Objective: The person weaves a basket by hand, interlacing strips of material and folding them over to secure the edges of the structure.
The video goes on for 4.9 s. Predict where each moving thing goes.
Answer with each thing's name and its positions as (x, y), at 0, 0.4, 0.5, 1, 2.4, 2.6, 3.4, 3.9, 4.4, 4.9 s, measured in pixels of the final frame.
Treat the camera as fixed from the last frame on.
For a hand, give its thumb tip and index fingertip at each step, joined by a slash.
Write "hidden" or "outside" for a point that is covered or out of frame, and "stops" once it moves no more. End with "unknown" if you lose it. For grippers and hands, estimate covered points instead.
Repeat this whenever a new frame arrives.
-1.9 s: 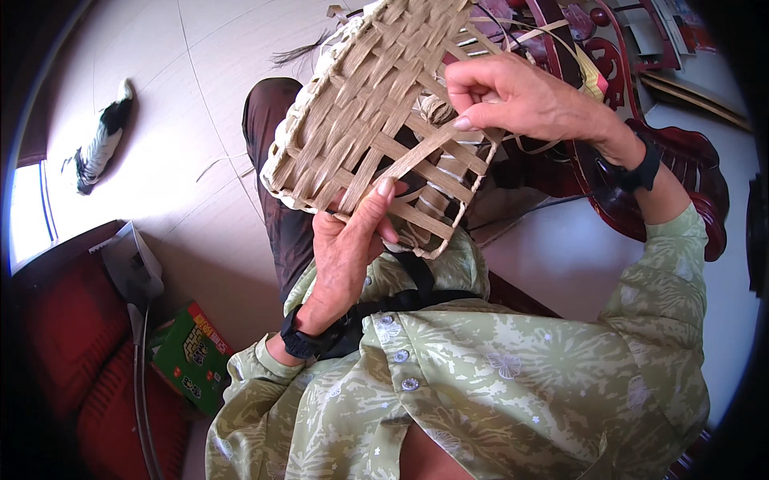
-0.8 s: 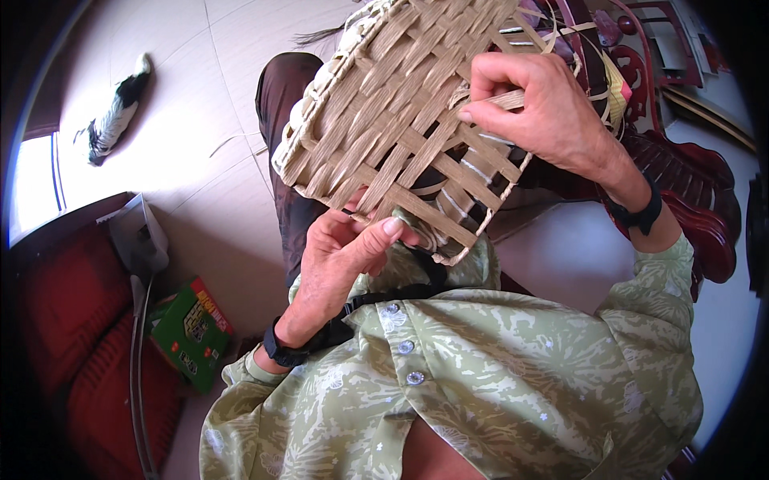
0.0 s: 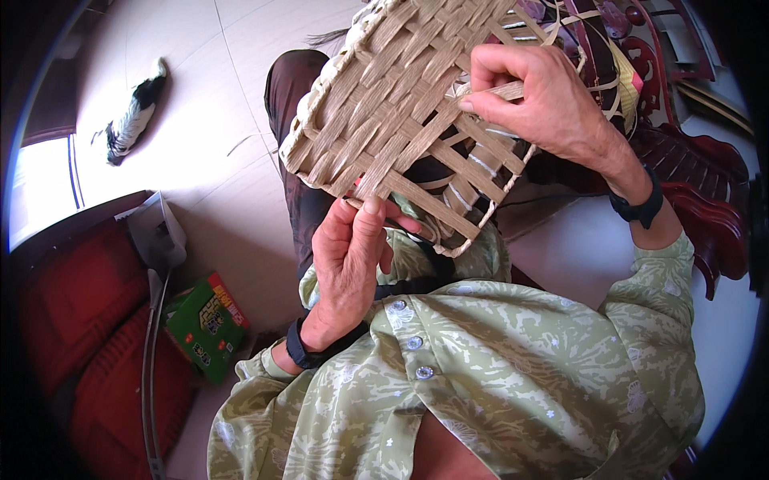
woven tan basket: (408, 114) (409, 112) (407, 111) (407, 112) (449, 104) (450, 102) (460, 98) (446, 95) (446, 76) (448, 80)
flat tan weaving strip: (440, 122) (438, 123) (436, 122) (445, 113) (452, 110) (453, 108) (498, 109) (464, 117) (457, 104) (445, 108)
left hand: (367, 201)/(389, 202) (358, 198)/(385, 202) (363, 199)/(385, 201) (379, 215)/(396, 183) (446, 114)/(464, 85) (445, 108)/(456, 91) (444, 92)/(449, 80) (440, 97)/(451, 75) outside (411, 8)/(393, 32)
right hand: (468, 99)/(493, 88) (467, 98)/(497, 92) (469, 96)/(497, 90) (476, 91)/(496, 89) (472, 109)/(486, 101) (480, 111)/(491, 104) (517, 109)/(528, 107) (459, 101)/(469, 127) (466, 106)/(466, 122) (460, 108)/(461, 136)

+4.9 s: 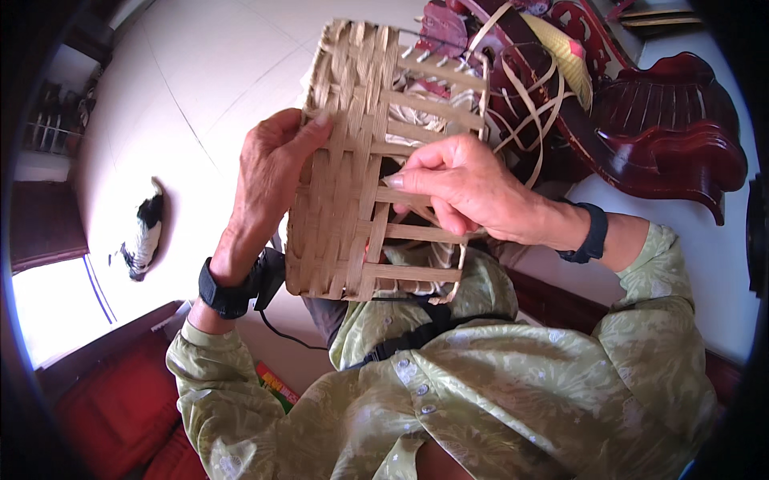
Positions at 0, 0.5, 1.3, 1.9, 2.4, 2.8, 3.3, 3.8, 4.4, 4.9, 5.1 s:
woven tan basket: (384, 162) (330, 235) (311, 235) (299, 239) (302, 247) (297, 245) (293, 244) (286, 246) (298, 252) (298, 255) (292, 261)
flat tan weaving strip: (389, 187) (358, 249) (344, 248) (296, 250) (281, 250) (312, 206) (335, 207) (344, 245) (332, 257) (340, 251) (344, 281)
left hand: (332, 114)/(331, 134) (279, 239)/(267, 227) (342, 266)/(334, 233) (312, 241)/(297, 205) (315, 238)/(300, 223) (294, 237)/(293, 218) (308, 246)/(290, 234) (290, 256)/(282, 245) (293, 256)/(282, 232) (292, 249)/(290, 221) (297, 251)/(286, 225)
right hand: (400, 184)/(412, 204) (354, 239)/(392, 255) (339, 255)/(361, 260) (318, 253)/(316, 247) (296, 266)/(286, 241) (268, 156)/(285, 183) (310, 197)/(307, 194) (317, 227)/(312, 209) (327, 243)/(313, 227) (314, 251)/(283, 224) (304, 254)/(283, 253)

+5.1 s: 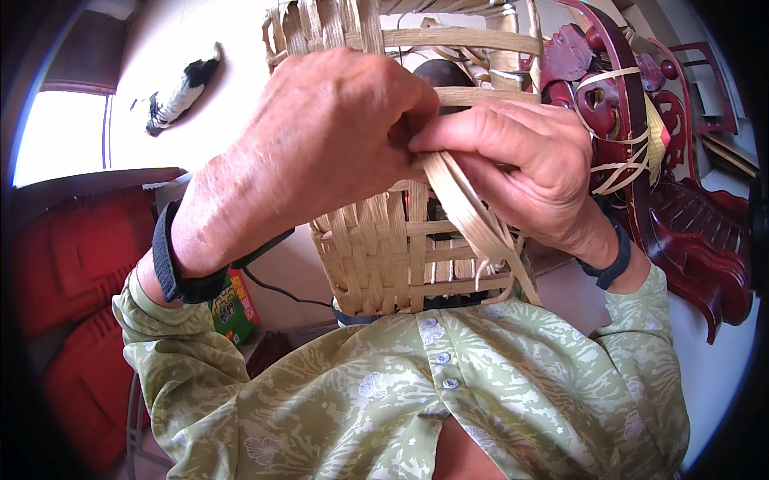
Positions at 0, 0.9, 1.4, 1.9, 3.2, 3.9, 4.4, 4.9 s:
woven tan basket: (411, 154) (401, 155) (408, 154) (409, 155) (407, 158) (410, 158) (415, 154) (427, 153)
flat tan weaving strip: (459, 202) (436, 222) (434, 226) (435, 231) (430, 211) (439, 114) (456, 108) (443, 102)
left hand: (412, 148)/(415, 117) (392, 167)/(412, 132) (399, 179)/(419, 155) (396, 189)/(412, 166) (382, 168)/(396, 123) (348, 87)/(353, 43) (412, 136)/(410, 112) (452, 29)/(449, 46)
right hand: (438, 151)/(426, 136) (445, 179)/(444, 161) (448, 159)/(452, 142) (470, 155)/(446, 127) (462, 151)/(446, 137) (458, 109)/(466, 105) (466, 112)/(459, 87) (447, 144)/(450, 86)

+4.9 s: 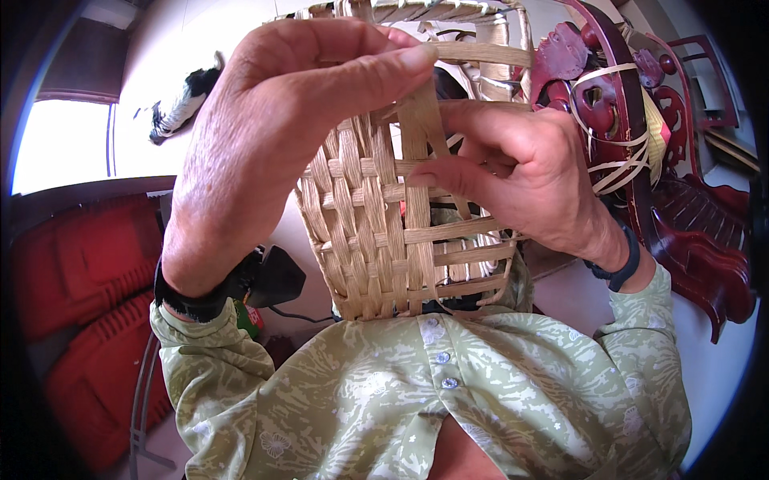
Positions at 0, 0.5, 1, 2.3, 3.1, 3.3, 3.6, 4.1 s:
woven tan basket: (406, 166) (390, 159) (398, 174) stops
flat tan weaving strip: (421, 114) (398, 116) (433, 91) (420, 48) (416, 45) (413, 85) (427, 82) (419, 78)
left hand: (418, 43)/(423, 58) (380, 66)/(383, 107) (374, 43)/(406, 65) (425, 82)/(424, 101) (439, 100)/(435, 126) (404, 42)/(412, 73) (421, 53)/(421, 70) (419, 34)/(412, 66)
right hand: (430, 154)/(430, 96) (439, 155)/(432, 124) (426, 158)/(413, 134) (421, 154)/(419, 131) (423, 154)/(416, 132) (427, 158)/(420, 135) (429, 149)/(422, 132) (425, 154)/(429, 132)

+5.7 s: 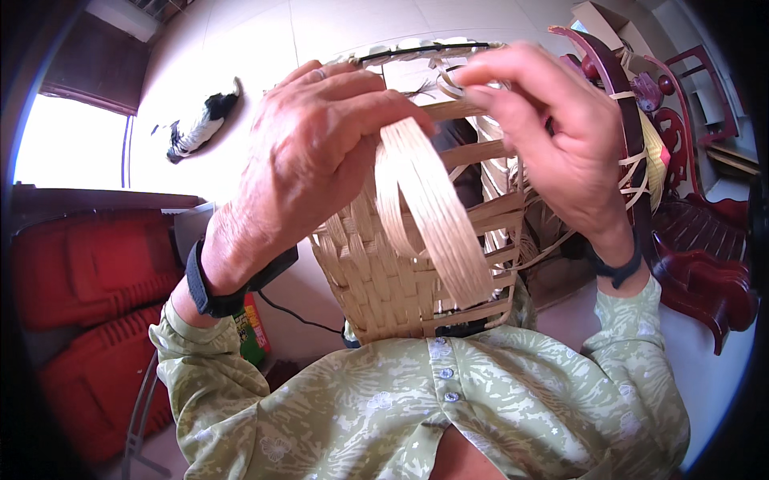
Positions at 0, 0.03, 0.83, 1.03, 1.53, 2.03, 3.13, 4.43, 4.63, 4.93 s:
woven tan basket: (408, 198) (408, 199) (389, 206) (396, 206) (384, 206) (382, 209) (376, 199) (386, 218) (383, 213) (386, 210)
flat tan weaving strip: (430, 204) (432, 211) (507, 154) (514, 152) (517, 227) (469, 237) (385, 234) (398, 215) (377, 222) (377, 227)
left hand: (401, 169)/(409, 120) (401, 169)/(408, 121) (369, 129)/(366, 124) (375, 129)/(372, 129) (398, 161)/(376, 132) (344, 170)/(386, 131) (380, 176)/(383, 145) (389, 151)/(351, 143) (397, 155)/(350, 144) (400, 161)/(360, 141)
right hand: (469, 99)/(457, 81) (461, 86)/(451, 66) (437, 123)/(396, 101) (440, 135)/(411, 101) (411, 163)/(406, 137) (405, 150)/(409, 130) (430, 150)/(398, 97) (399, 131)/(375, 136) (390, 133)/(373, 134) (398, 124)/(392, 120)

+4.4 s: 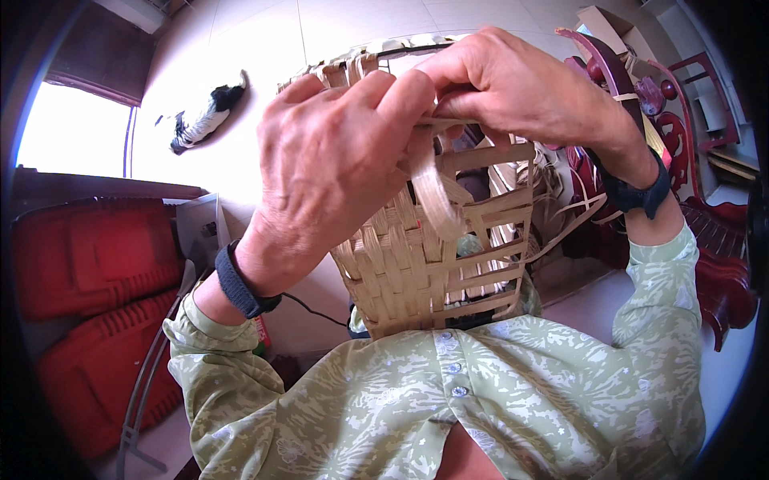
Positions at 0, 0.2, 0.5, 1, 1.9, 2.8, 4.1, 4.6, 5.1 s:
flat tan weaving strip: (433, 192) (415, 197) (414, 202) (438, 196) (425, 74) (438, 59) (408, 21) (423, 15) (385, 26)
left hand: (424, 131)/(392, 118) (434, 134)/(394, 118) (437, 140)/(404, 116) (408, 154)/(420, 143) (416, 109)/(400, 108) (391, 80)/(391, 64) (417, 78)/(407, 77) (425, 65)/(418, 65) (412, 61)/(410, 69)
right hand: (437, 112)/(412, 115) (431, 111)/(412, 113) (437, 105)/(429, 102) (447, 122)/(412, 106) (432, 54)/(420, 45) (439, 118)/(429, 101) (413, 55)/(399, 49) outside (415, 80)/(419, 71)

